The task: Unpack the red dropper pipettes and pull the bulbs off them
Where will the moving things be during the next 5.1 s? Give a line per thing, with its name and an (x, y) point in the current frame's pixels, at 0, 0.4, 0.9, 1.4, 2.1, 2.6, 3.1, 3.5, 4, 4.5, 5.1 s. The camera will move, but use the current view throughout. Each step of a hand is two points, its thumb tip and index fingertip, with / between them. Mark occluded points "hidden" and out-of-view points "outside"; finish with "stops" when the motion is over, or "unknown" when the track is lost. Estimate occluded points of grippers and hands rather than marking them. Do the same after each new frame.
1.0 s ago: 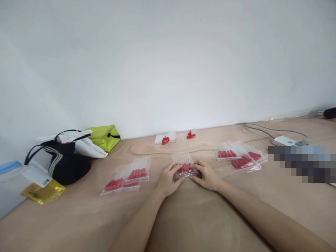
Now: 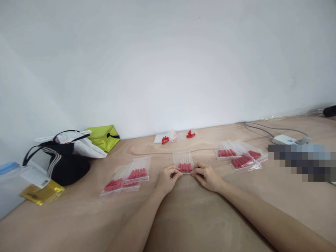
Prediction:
clear zip bag: (183, 164) (183, 164) (182, 163) (183, 163) (184, 165) (184, 173) stops
bunch of red-bulb pipettes: (187, 167) (187, 167) (185, 166) (186, 167) (187, 170) (188, 176) (187, 174) (187, 174) (188, 172) (191, 171) (197, 170)
left hand: (180, 173)/(182, 176) (181, 173)/(182, 176) (182, 174)/(182, 177) (183, 174)/(187, 175) (187, 179)/(189, 182) (186, 181)/(185, 168) (181, 176)/(181, 168) (182, 174)/(178, 167) stops
right hand: (194, 175)/(191, 178) (190, 177)/(190, 176) (185, 174)/(183, 176) (188, 172)/(187, 177) (193, 164)/(190, 167) (198, 166)/(199, 167) (192, 179)/(189, 168) (191, 182)/(193, 174) (191, 178)/(191, 172) (194, 177)/(194, 172) (199, 174)/(195, 170)

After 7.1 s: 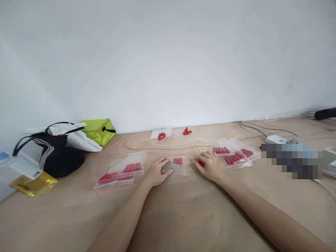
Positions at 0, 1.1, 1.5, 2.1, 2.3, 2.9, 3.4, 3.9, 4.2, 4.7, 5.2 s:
clear zip bag: (175, 166) (174, 169) (175, 169) (172, 166) (170, 167) (166, 167) (167, 166) (122, 158) (127, 156) stops
clear zip bag: (133, 164) (133, 164) (133, 164) (133, 164) (133, 164) (133, 164) (133, 164) (133, 164) (133, 166) (159, 163) (161, 164)
red-bulb pipette: (177, 160) (184, 166) (191, 167) (208, 146) (200, 150) (190, 156) (185, 157) (185, 157) (185, 157) (185, 157) (177, 148)
left hand: (172, 170)/(170, 160) (173, 173)/(174, 162) (174, 174)/(175, 162) (165, 170)/(169, 161) (173, 169)/(176, 162) (175, 168)/(173, 161) (161, 160)/(159, 161) (123, 159)/(119, 155) (136, 175)/(140, 171) (165, 174)/(166, 174) (179, 153)/(179, 149)
right hand: (195, 162)/(195, 161) (186, 168)/(188, 167) (192, 169)/(192, 170) (211, 149)/(210, 146) (204, 152)/(200, 148) (194, 164)/(190, 162) (195, 164)/(191, 163) (194, 165)/(191, 165) (192, 165)/(190, 164) (193, 163)/(193, 164) (200, 159)/(197, 159)

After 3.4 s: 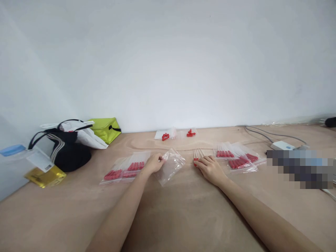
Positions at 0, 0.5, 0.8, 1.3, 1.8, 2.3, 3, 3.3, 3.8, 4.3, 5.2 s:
clear zip bag: (170, 166) (127, 156) (132, 155) stops
clear zip bag: (136, 162) (136, 162) (138, 164) (163, 163) (164, 165) (164, 165) (173, 163) (173, 163) (174, 162) (172, 163) (174, 173)
red-bulb pipette: (195, 157) (195, 157) (195, 157) (195, 157) (181, 149) (191, 156) stops
bunch of red-bulb pipettes: hidden hidden hidden hidden hidden (166, 169) (175, 167) (176, 167) (176, 166) (174, 167) (177, 178)
left hand: (164, 160)/(162, 161) (128, 157)/(124, 153) (140, 173)/(143, 170) (168, 174)/(169, 174) (182, 154)/(183, 150) (194, 158)/(193, 158) (174, 176)/(176, 173) (175, 175)/(176, 177) (175, 172)/(177, 175) (174, 171)/(174, 175) (174, 180)/(175, 169)
right hand: (198, 166)/(194, 164) (197, 167)/(194, 166) (195, 167)/(193, 166) (197, 165)/(196, 166) (203, 161)/(200, 161) (201, 163)/(200, 163) (184, 174)/(183, 173) (184, 170)/(185, 172) (183, 172)/(183, 171) (179, 172)/(175, 174) (186, 176)/(185, 178)

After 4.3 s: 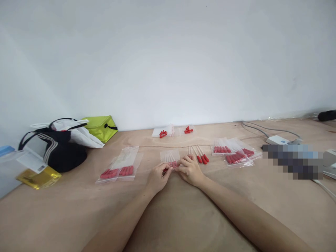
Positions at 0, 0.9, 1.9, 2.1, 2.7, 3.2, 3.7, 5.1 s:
clear zip bag: (170, 160) (171, 170) stops
bunch of red-bulb pipettes: (172, 164) (175, 174) (175, 173) (175, 172) (177, 171) (183, 168) (187, 163) (195, 156)
left hand: (172, 168)/(172, 172) (171, 177)/(173, 166) (172, 176)/(170, 169) (172, 175)/(170, 169) (172, 175)/(171, 171) (169, 174)/(168, 173) (163, 173)/(163, 173) (164, 174)/(168, 170)
right hand: (177, 169)/(173, 170) (184, 172)/(182, 175) (183, 178)/(174, 171) (181, 180)/(176, 171) (180, 176)/(176, 171) (182, 169)/(185, 165) (188, 161)/(188, 161) (192, 167)/(190, 169)

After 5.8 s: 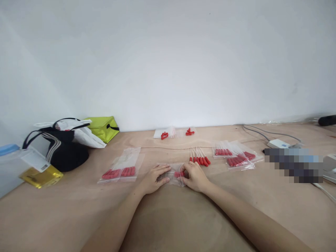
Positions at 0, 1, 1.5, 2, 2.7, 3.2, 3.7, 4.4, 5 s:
clear zip bag: (131, 155) (131, 155) (131, 155) (131, 155) (160, 157) stops
clear zip bag: (172, 174) (162, 173) (161, 173) (156, 159) (161, 157) stops
clear zip bag of red pipettes: (128, 169) (128, 169) (128, 169) (128, 169) (128, 169) (129, 169) (129, 169) (167, 176) (179, 186)
pair of red-bulb pipettes: (177, 174) (209, 158) stops
left hand: (169, 179)/(173, 168) (177, 184)/(178, 171) (176, 182)/(174, 172) (164, 164)/(162, 156) (148, 160)/(156, 157) (136, 178)/(132, 163) (135, 171)/(135, 173) (168, 170)/(168, 174) (187, 193)/(186, 174)
right hand: (180, 178)/(182, 174) (212, 161)/(208, 158) (210, 161)/(209, 158) (211, 162)/(209, 158) (210, 164)/(207, 161) (181, 190)/(176, 182) (168, 178)/(168, 170) (185, 188)/(184, 171) (189, 172)/(192, 164)

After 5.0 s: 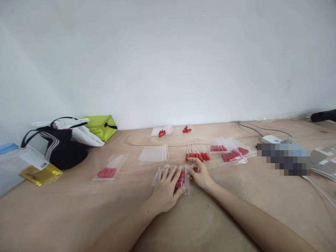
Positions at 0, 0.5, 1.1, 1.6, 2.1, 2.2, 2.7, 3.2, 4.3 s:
left hand: (183, 188)/(182, 170) (177, 176)/(176, 168) (180, 172)/(186, 173) (181, 174)/(183, 177) (181, 173)/(186, 175) (182, 174)/(185, 177) (179, 170)/(183, 174) (181, 173)/(183, 175) (165, 189)/(170, 174)
right hand: (185, 168)/(188, 161) (182, 175)/(185, 162) (180, 176)/(185, 161) (185, 177)/(184, 161) (186, 176)/(185, 162) (186, 176)/(185, 162) (188, 176)/(183, 176) (188, 175)/(185, 178) (186, 181)/(181, 181)

